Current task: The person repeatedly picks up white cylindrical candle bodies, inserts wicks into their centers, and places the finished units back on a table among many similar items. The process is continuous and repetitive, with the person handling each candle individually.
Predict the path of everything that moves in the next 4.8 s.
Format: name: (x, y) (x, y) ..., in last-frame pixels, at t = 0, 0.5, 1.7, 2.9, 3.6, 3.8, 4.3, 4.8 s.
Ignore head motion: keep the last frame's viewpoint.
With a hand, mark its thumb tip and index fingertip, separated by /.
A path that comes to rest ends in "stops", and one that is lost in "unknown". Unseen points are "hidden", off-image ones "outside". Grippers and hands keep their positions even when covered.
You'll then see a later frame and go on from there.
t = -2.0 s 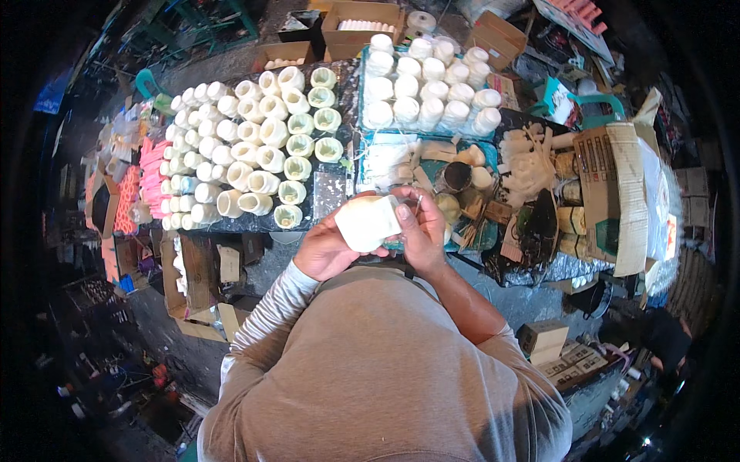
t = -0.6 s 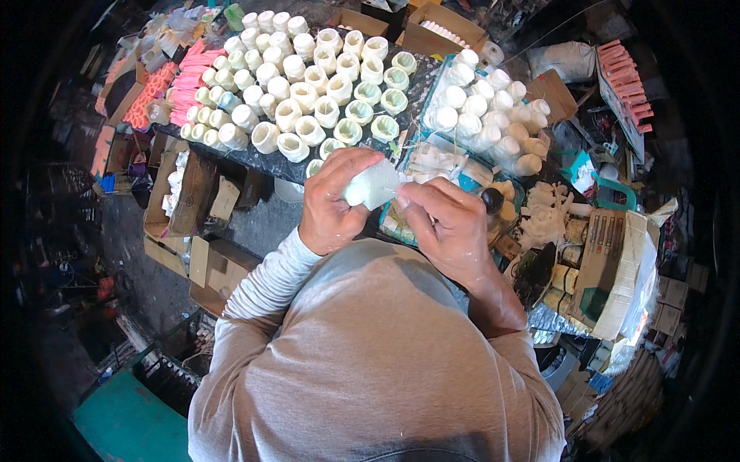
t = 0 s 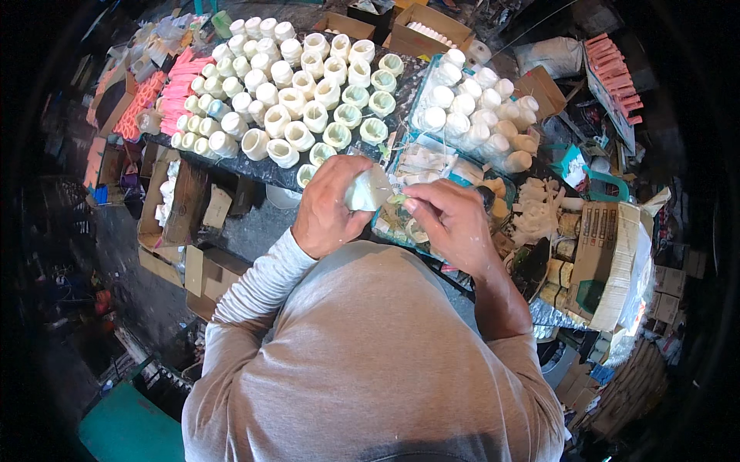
white cup-shaped candle mold: (368, 189) (374, 199) (414, 204) (387, 213) (384, 210) (383, 204) stops
left hand: (365, 205)/(370, 166) (366, 214)/(381, 178) (413, 233)/(410, 171) (386, 205)/(393, 199) (388, 204)/(390, 199) (389, 202)/(389, 197) (386, 199)/(386, 197) (384, 196)/(383, 192)
right hand: (409, 207)/(407, 191) (404, 214)/(409, 212) (410, 214)/(406, 195) (404, 189)/(409, 187) (407, 201)/(405, 196) (406, 198)/(404, 193) (401, 193)/(400, 189) (396, 193)/(396, 190)

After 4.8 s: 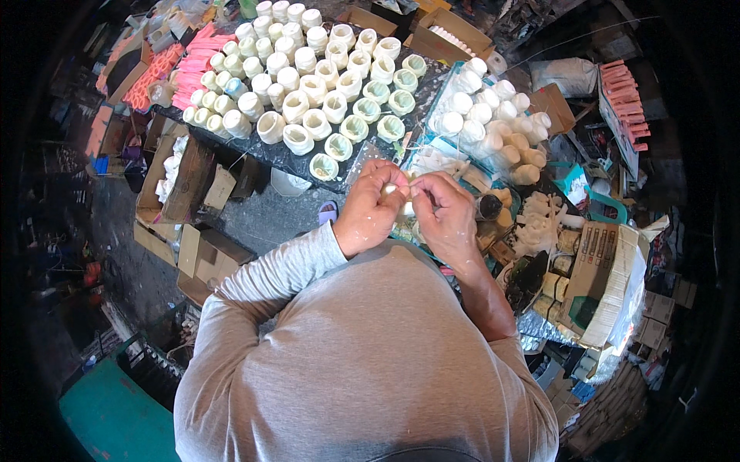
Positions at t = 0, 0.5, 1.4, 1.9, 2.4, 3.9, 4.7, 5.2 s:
white cup-shaped candle mold: (400, 199) (398, 194) (398, 196) (405, 196) (402, 194) (293, 121) (309, 123) (340, 149)
left hand: (403, 193)/(403, 189) (403, 192)/(406, 190) (401, 188)/(401, 188) (401, 191)/(402, 190) (399, 192)/(397, 189) (313, 130)/(292, 103) (301, 125)/(307, 104) (341, 164)/(334, 138)
right hand: (417, 191)/(418, 188) (417, 187)/(415, 183) (415, 189)/(412, 181) (420, 186)/(414, 183) (416, 186)/(419, 168) (391, 204)/(385, 205) (365, 180)/(355, 180) (417, 149)/(416, 145)

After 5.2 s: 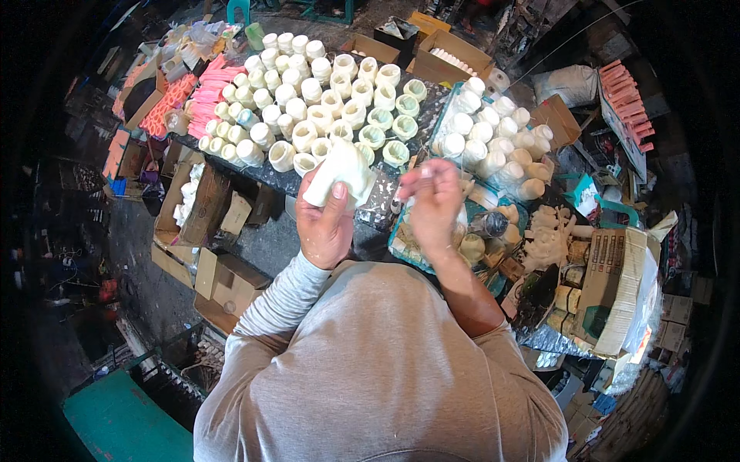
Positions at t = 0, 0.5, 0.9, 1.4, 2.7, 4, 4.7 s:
white cup-shaped candle mold: (340, 174) (381, 205) (386, 208) (396, 213) (388, 173) (388, 165) (388, 165)
thin metal wicking needle: hidden (403, 194) (414, 205) (430, 211) hidden hidden hidden
left hand: (341, 189)/(335, 165) (387, 223)/(378, 184) (385, 235)/(386, 196) (395, 242)/(386, 200) (381, 185)/(373, 182) (372, 217)/(353, 207) (421, 275)/(423, 273)
right hand: (413, 171)/(413, 168) (393, 191)/(397, 180) (402, 211)/(409, 215) (406, 222)/(406, 214) (403, 158)/(402, 154) (409, 221)/(409, 224) (408, 281)/(413, 277)

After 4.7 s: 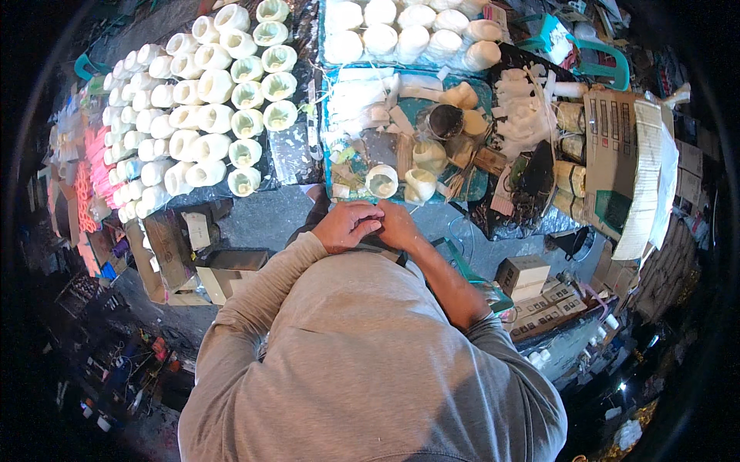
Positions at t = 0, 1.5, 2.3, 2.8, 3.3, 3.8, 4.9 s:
white cup-shaped candle mold: (382, 181) (364, 201) (311, 231) (285, 238) (275, 226) (300, 228) (308, 236)
thin metal wicking needle: hidden hidden (338, 233) (296, 273) (286, 267) hidden hidden
left hand: (376, 223)/(378, 217) (366, 230)/(358, 176) (316, 239)/(308, 230) (286, 249)/(276, 246) (271, 239)/(259, 234) (283, 250)/(275, 228) (304, 258)/(287, 232)
right hand: (372, 222)/(376, 214) (374, 239)/(385, 197) (320, 245)/(320, 223) (325, 289)/(307, 276) (323, 286)/(292, 273) (319, 281)/(317, 273) (323, 274)/(312, 265)

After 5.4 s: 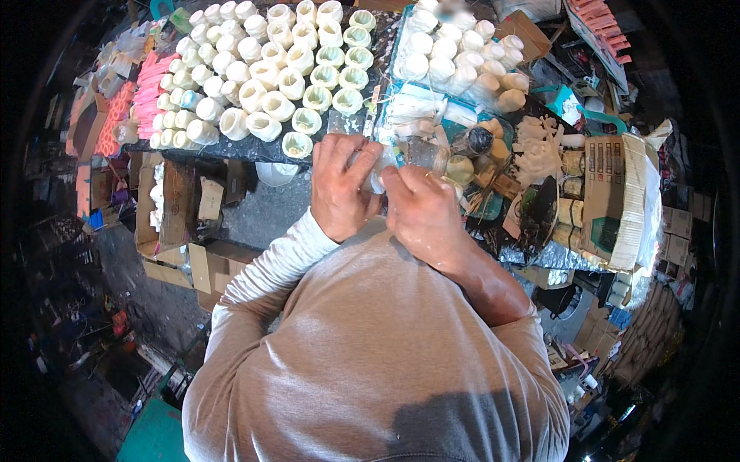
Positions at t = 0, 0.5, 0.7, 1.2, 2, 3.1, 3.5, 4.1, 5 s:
white cup-shaped candle mold: (377, 171) (379, 169) (382, 173) (387, 164) (387, 177) (352, 205) (367, 202) (380, 204) (381, 212)
left hand: (364, 189)/(377, 146) (365, 189)/(382, 147) (366, 191)/(384, 153) (380, 176)/(399, 155) (400, 222)/(383, 143) (362, 224)/(353, 191) (372, 202)/(368, 194) (382, 194)/(380, 185) (381, 200)/(381, 193)
right hand: (398, 189)/(387, 173) (403, 193)/(397, 177) (408, 199)/(401, 184) (408, 186)/(402, 181) (398, 204)/(397, 196) (378, 209)/(370, 202) (382, 183)/(379, 176) (392, 183)/(388, 179) (392, 190)/(390, 187)

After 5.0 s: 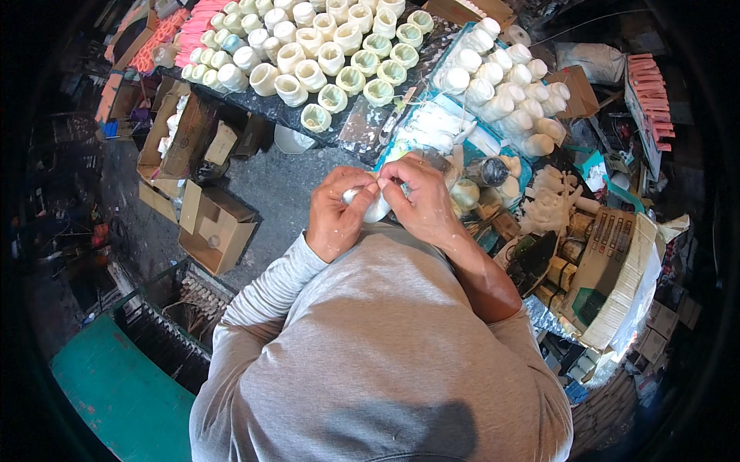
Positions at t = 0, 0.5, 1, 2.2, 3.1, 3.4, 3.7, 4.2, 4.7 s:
white cup-shaped candle mold: (369, 201) (365, 200) (340, 211) (421, 211) (441, 170) (442, 178) (439, 181) (426, 196) (412, 135)
white wick string: hidden hidden hidden (444, 165) (468, 156) (499, 154) (491, 150) (449, 168) (387, 110)
left hand: (373, 190)/(375, 183) (370, 200)/(365, 191) (343, 218)/(335, 211) (422, 209)/(422, 208) (447, 160)/(446, 160) (453, 166)/(452, 163) (445, 176)/(456, 165) (427, 192)/(446, 182) (417, 149)/(411, 113)
right hand: (386, 183)/(386, 180) (385, 182)/(383, 178) (421, 111)/(424, 115) (456, 187)/(451, 185) (477, 158)/(481, 156) (471, 162)/(475, 159) (462, 163)/(466, 160) (467, 178)/(471, 159) (426, 170)/(411, 172)

